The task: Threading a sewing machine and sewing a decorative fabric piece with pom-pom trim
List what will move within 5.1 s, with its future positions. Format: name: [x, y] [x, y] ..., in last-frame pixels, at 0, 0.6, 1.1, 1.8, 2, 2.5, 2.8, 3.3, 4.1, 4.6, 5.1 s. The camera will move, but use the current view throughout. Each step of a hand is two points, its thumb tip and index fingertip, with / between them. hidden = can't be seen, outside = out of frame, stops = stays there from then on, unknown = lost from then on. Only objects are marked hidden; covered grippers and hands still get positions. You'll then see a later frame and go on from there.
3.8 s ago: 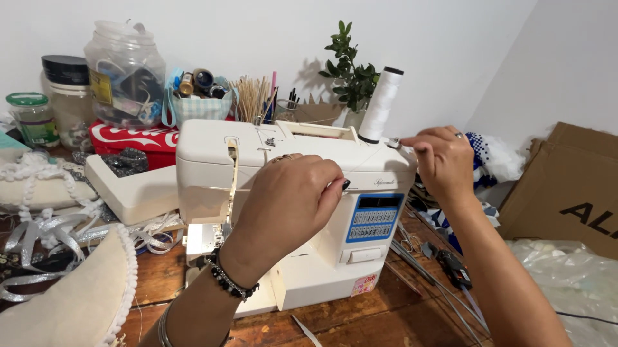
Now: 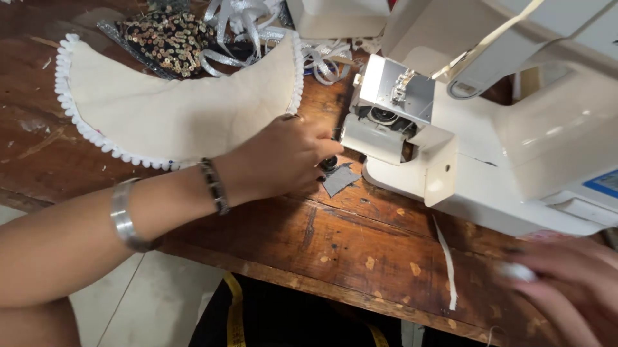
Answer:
small bobbin of white thread: [517, 273] [402, 183] hidden hidden hidden hidden hidden hidden hidden hidden hidden
metal bobbin case: [328, 162] [385, 179] [381, 197] [370, 180] [370, 177] [370, 184] [364, 179] [370, 175] [238, 50] hidden hidden
left hand: [315, 156]/[324, 162] [379, 188]/[396, 172] [370, 197]/[386, 179] [372, 176]/[392, 170] [373, 187]/[390, 166] [374, 190]/[389, 177] [372, 189]/[379, 171] [375, 183]/[386, 169] [253, 69]/[253, 25] [396, 135]/[397, 137] [404, 119]/[380, 126]
right hand: [516, 285]/[508, 253] [406, 189]/[409, 176] [390, 195]/[395, 191] [392, 206]/[390, 199] [410, 202]/[412, 190] [431, 211]/[429, 207] [412, 224]/[409, 219] [401, 218]/[394, 218] outside/[362, 342] [401, 288]/[390, 282] [402, 283]/[389, 277]

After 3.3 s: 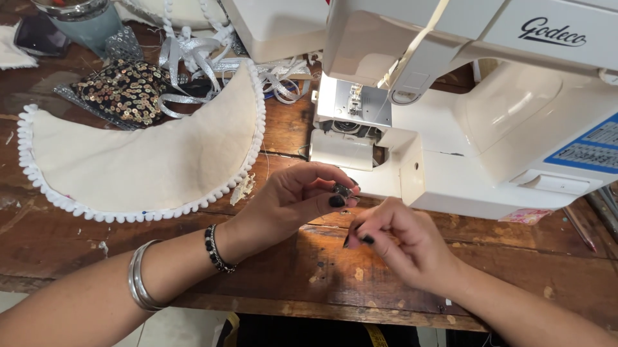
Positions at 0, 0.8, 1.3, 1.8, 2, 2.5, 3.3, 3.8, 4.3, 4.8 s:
metal bobbin case: [342, 191] [180, 104] hidden hidden hidden hidden hidden [347, 127] stops
left hand: [341, 203]/[350, 187] [192, 124]/[178, 86] [358, 149]/[358, 151] [364, 131]/[342, 141] [366, 133]/[346, 140] [345, 133]/[336, 155] [369, 137]/[362, 135] [353, 125]/[343, 88] [342, 123]/[346, 89] [301, 141]/[339, 110]
right hand: [372, 234]/[366, 235] outside [386, 302]/[375, 298] [387, 296]/[374, 292] [386, 297]/[372, 292] [381, 293]/[369, 288] [382, 292]/[371, 288] [386, 293]/[371, 287] [383, 294]/[366, 285] [371, 292]/[354, 287]

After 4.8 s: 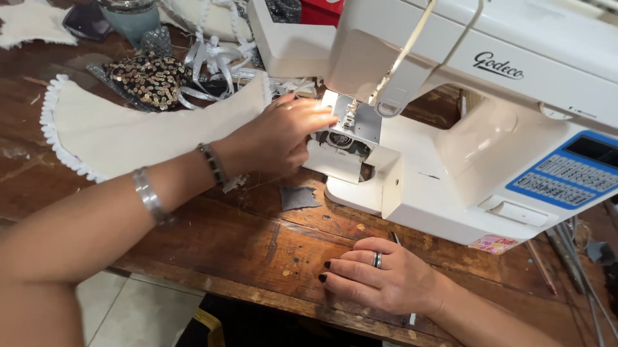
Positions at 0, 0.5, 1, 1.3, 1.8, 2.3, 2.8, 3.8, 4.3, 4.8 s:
metal scissors: [605, 226] [605, 226] [605, 226] [605, 226] [605, 226] [605, 226] [605, 226] [605, 226] [605, 226] [523, 241]
white sewing thread strand: hidden hidden hidden [371, 141] [361, 101] [362, 137] [363, 182] hidden hidden hidden
left hand: [300, 144]/[338, 122] [336, 180]/[336, 181] [336, 170]/[365, 176] [331, 125]/[346, 131] [326, 97]/[323, 108] [345, 145]/[364, 134] [344, 169]/[355, 172] [313, 175]/[301, 199] [348, 193]/[351, 190] [350, 182]/[349, 184]
right hand: [342, 285]/[327, 277] [387, 207]/[375, 195] [365, 189]/[369, 191] [390, 140]/[390, 137] [391, 110]/[391, 119] [351, 166]/[345, 168] [378, 186]/[374, 188] outside outside [578, 224]/[590, 209]

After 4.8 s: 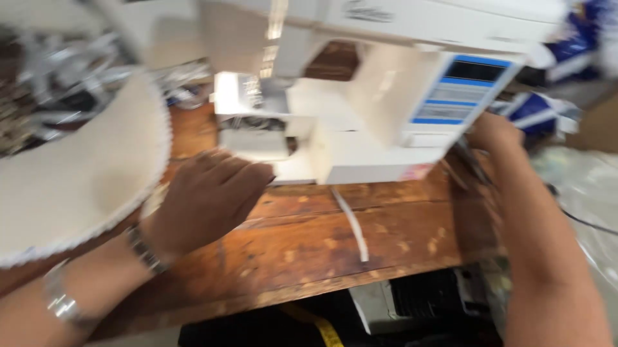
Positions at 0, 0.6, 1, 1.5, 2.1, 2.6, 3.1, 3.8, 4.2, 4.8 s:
metal scissors: [438, 167] [357, 218] [296, 256] [306, 238] hidden hidden hidden hidden hidden hidden
white sewing thread strand: hidden [213, 135] [215, 141] [217, 146] [237, 144] [239, 121] [241, 97] hidden hidden hidden
left hand: [265, 178]/[265, 179] [239, 174]/[245, 183] [245, 187]/[248, 196] [239, 186]/[241, 204] [231, 150]/[210, 163] [207, 121]/[208, 134] [213, 114]/[220, 137] [218, 114]/[231, 143] [221, 107]/[232, 136] [229, 107]/[234, 131]
right hand: [469, 137]/[474, 121] [467, 206]/[442, 211] [326, 311]/[313, 298] [308, 279]/[329, 274] [518, 179]/[507, 164] [543, 108]/[535, 101] [321, 48]/[309, 58] [279, 77]/[275, 94] stops

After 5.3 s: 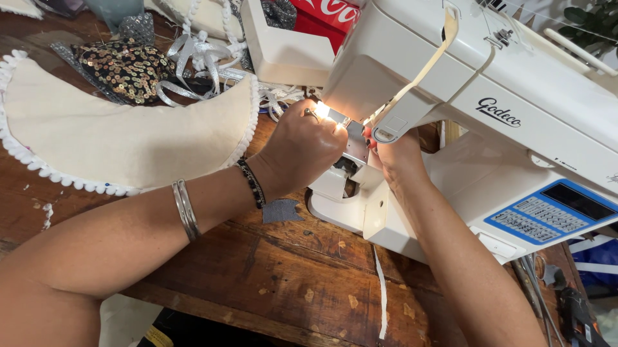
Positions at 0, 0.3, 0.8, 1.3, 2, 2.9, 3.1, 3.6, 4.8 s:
white sewing thread strand: hidden hidden hidden [347, 124] hidden [338, 135] [345, 131] [359, 122] hidden
left hand: [328, 126]/[323, 152] [326, 126]/[322, 150] [327, 126]/[324, 150] [336, 133]/[328, 143] [316, 145]/[314, 127] [331, 148]/[334, 136] [328, 151]/[328, 141] [324, 134]/[313, 128] [345, 133]/[341, 123]
right hand: [372, 121]/[368, 131] [370, 120]/[367, 129] [376, 122]/[372, 128] [348, 137]/[349, 131] [389, 116]/[400, 114] [335, 134]/[346, 128] [346, 129]/[359, 129] [404, 103]/[405, 92] [392, 124]/[389, 116]

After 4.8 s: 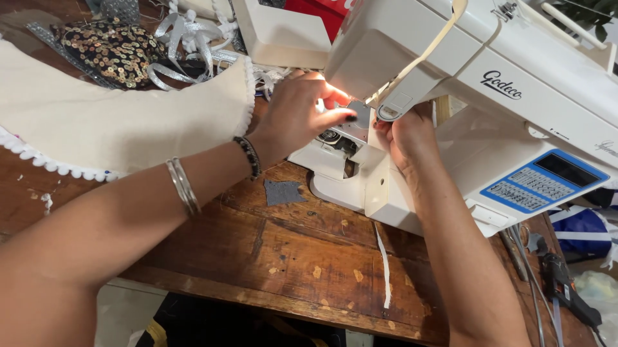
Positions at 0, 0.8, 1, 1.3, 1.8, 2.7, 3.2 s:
white sewing thread strand: hidden [346, 112] [341, 116] [342, 116] [355, 106] [340, 116] [330, 123]
left hand: [348, 115]/[344, 105] [333, 113]/[333, 113] [327, 108]/[318, 125] [330, 111]/[324, 127] [336, 109]/[331, 117] [299, 142]/[304, 130] [299, 145]/[300, 138]
right hand: [391, 105]/[388, 97] [374, 109]/[375, 113] [355, 117]/[354, 114] [352, 115]/[353, 117] [409, 92]/[401, 84] [395, 98]/[386, 102] [346, 134]/[337, 127]

